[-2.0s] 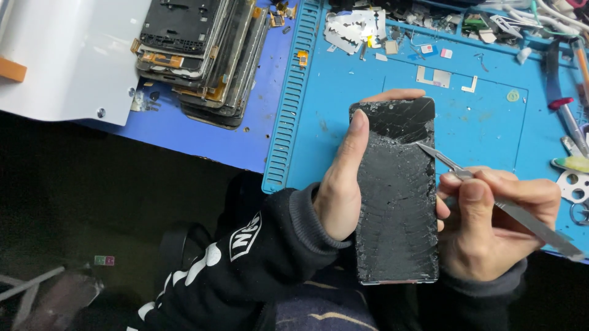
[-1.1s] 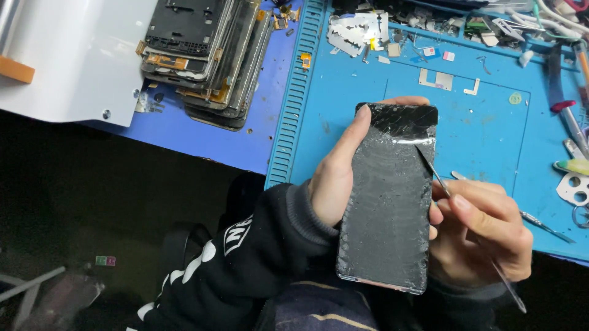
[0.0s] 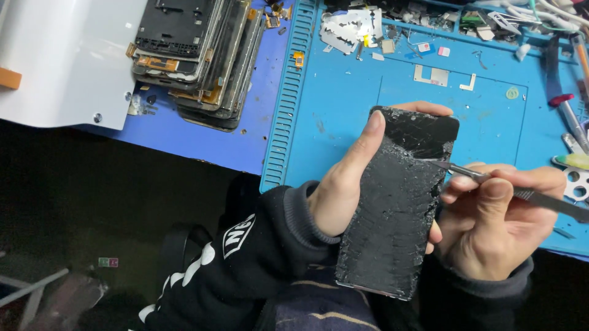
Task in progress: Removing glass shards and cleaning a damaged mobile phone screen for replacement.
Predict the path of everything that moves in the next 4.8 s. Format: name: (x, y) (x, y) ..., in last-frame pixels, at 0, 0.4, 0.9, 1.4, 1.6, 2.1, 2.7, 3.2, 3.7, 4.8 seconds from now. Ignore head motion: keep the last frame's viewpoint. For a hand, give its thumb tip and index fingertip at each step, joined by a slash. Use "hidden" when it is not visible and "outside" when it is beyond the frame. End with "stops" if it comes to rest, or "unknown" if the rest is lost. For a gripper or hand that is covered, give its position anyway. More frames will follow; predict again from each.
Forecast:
black smartphone with shattered screen: (397, 202) (394, 202) (394, 201) (399, 201) (402, 201) (401, 203) (390, 205) (401, 197) (410, 218) (414, 212)
metal scalpel: (517, 191) (502, 239) (495, 247) (514, 198) (516, 196) (513, 191) (479, 238) (499, 210) (483, 180) outside
left hand: (371, 106)/(432, 132) (368, 103)/(430, 120) (379, 109)/(440, 125) (370, 115)/(437, 122) (375, 120)/(438, 126) (377, 117)/(440, 132) (366, 107)/(427, 130) (373, 110)/(441, 110) (386, 110)/(455, 113) (405, 118)/(461, 114)
right hand: (497, 189)/(502, 191) (468, 203)/(501, 203) (450, 229)/(456, 213) (503, 182)/(515, 191) (499, 176)/(511, 185) (493, 190)/(495, 194) (454, 220)/(476, 219) (481, 175)/(484, 158) (469, 188)/(469, 151) outside

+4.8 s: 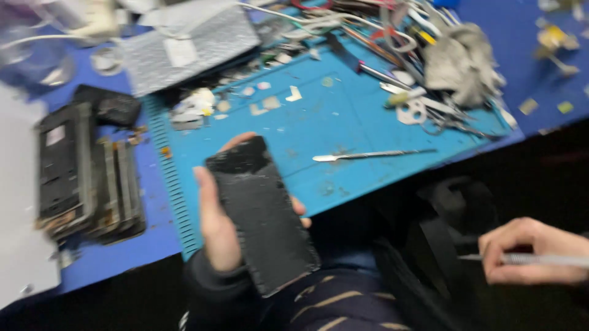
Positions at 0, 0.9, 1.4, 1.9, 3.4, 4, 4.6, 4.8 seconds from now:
black smartphone with shattered screen: (261, 213) (250, 215) (287, 220) (274, 230) (273, 226) (274, 226) (270, 227) (269, 228)
metal scalpel: (532, 259) hidden hidden (460, 230) (357, 200) (357, 206) (369, 205) (356, 208)
left hand: (193, 169)/(252, 136) (238, 185)/(265, 182) (214, 183)/(271, 150) (197, 193)/(266, 163) (219, 186)/(268, 173) (222, 189)/(264, 168) (216, 190)/(261, 171) (215, 192)/(260, 168)
right hand: (495, 276)/(497, 276) (540, 247)/(555, 241) unknown

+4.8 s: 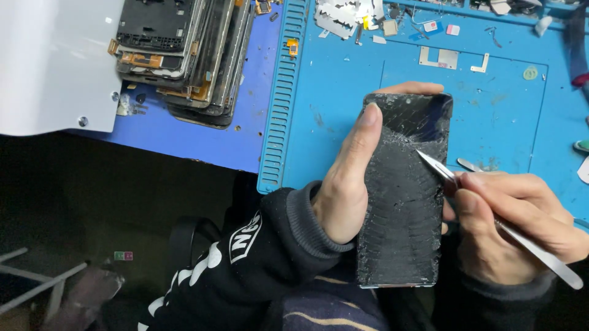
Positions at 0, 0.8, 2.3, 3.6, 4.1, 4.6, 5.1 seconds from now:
metal scalpel: (497, 219) (493, 223) (495, 220) (496, 220) (495, 218) (513, 219) (503, 218)
left hand: (363, 100)/(432, 102) (374, 101)/(442, 109) (370, 102)/(437, 106) (368, 107)/(428, 114) (365, 104)/(430, 105) (356, 103)/(427, 102) (352, 96)/(419, 96)
right hand: (464, 191)/(470, 183) (461, 190)/(475, 176) (463, 191)/(473, 174) (466, 190)/(474, 176) (466, 181)/(474, 175) (492, 186)/(486, 183) (474, 181)/(475, 169)

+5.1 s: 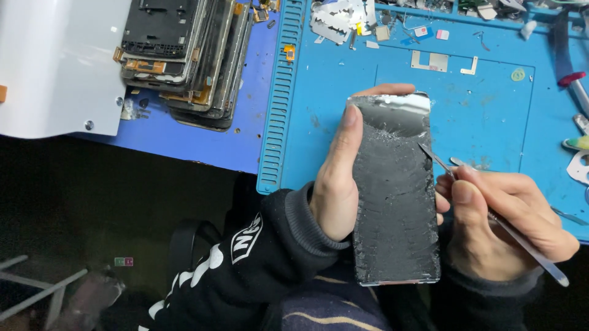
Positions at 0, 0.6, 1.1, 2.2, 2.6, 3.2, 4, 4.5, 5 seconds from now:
black smartphone with shattered screen: (394, 188) (401, 194) (401, 194) (401, 200) (406, 204) (404, 204) (397, 201) stops
metal scalpel: (491, 214) (481, 227) (479, 227) (488, 233) (473, 240) (474, 242) (470, 241) (472, 232) (479, 233)
left hand: (342, 101)/(406, 99) (372, 113)/(416, 106) (376, 110)/(425, 105) (377, 105)/(439, 107) (384, 107)/(434, 108) (371, 121)/(417, 118) (367, 122)/(413, 126) (367, 118)/(414, 123) (364, 118)/(413, 125)
right hand: (463, 180)/(463, 168) (451, 190)/(458, 187) (452, 195)/(462, 187) (461, 203)/(482, 190) (448, 213)/(468, 196) (448, 205)/(458, 194) (442, 208)/(447, 196) (445, 200)/(454, 193) (453, 199)/(458, 195)

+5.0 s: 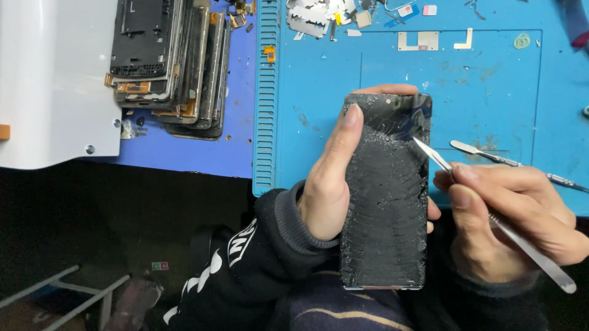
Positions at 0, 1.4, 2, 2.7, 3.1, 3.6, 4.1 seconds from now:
metal scalpel: (491, 216) (478, 218) (477, 220) (481, 219) (478, 219) (477, 214) (485, 213)
left hand: (345, 105)/(403, 106) (347, 102)/(408, 115) (346, 113)/(404, 113) (343, 112)/(396, 113) (343, 116)/(397, 113) (347, 111)/(404, 105) (333, 112)/(396, 103)
right hand: (461, 180)/(466, 176) (447, 187)/(454, 173) (444, 187)/(452, 177) (450, 181)/(455, 174) (446, 187)/(451, 179) (439, 183)/(450, 171) (457, 181)/(465, 172)

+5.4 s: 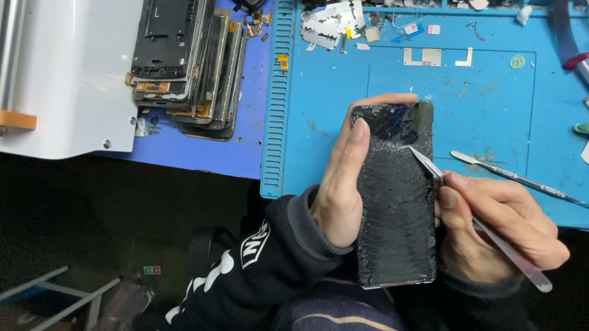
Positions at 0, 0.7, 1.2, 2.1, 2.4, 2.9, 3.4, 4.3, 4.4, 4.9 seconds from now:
black smartphone with shattered screen: (395, 193) (388, 193) (398, 196) (396, 199) (388, 203) (397, 198) (392, 204) (392, 200) (394, 202) (391, 205)
metal scalpel: (478, 221) (506, 216) (486, 221) (496, 223) (524, 218) (493, 223) (505, 227) (516, 229) (504, 229) (504, 231)
left hand: (355, 119)/(405, 113) (347, 115)/(404, 110) (363, 115)/(418, 121) (363, 109)/(418, 121) (356, 111)/(414, 121) (364, 107)/(422, 119) (371, 106)/(427, 124) (373, 105)/(433, 120) (376, 106)/(435, 121) (381, 107)/(437, 130)
right hand: (446, 184)/(459, 178) (484, 182)/(483, 179) (454, 191)/(463, 178) (472, 192)/(476, 184) (513, 186)/(514, 176) (463, 188)/(466, 185) (470, 193)/(475, 188) (482, 193)/(481, 194) (471, 196)/(474, 193) (468, 200)/(477, 191)

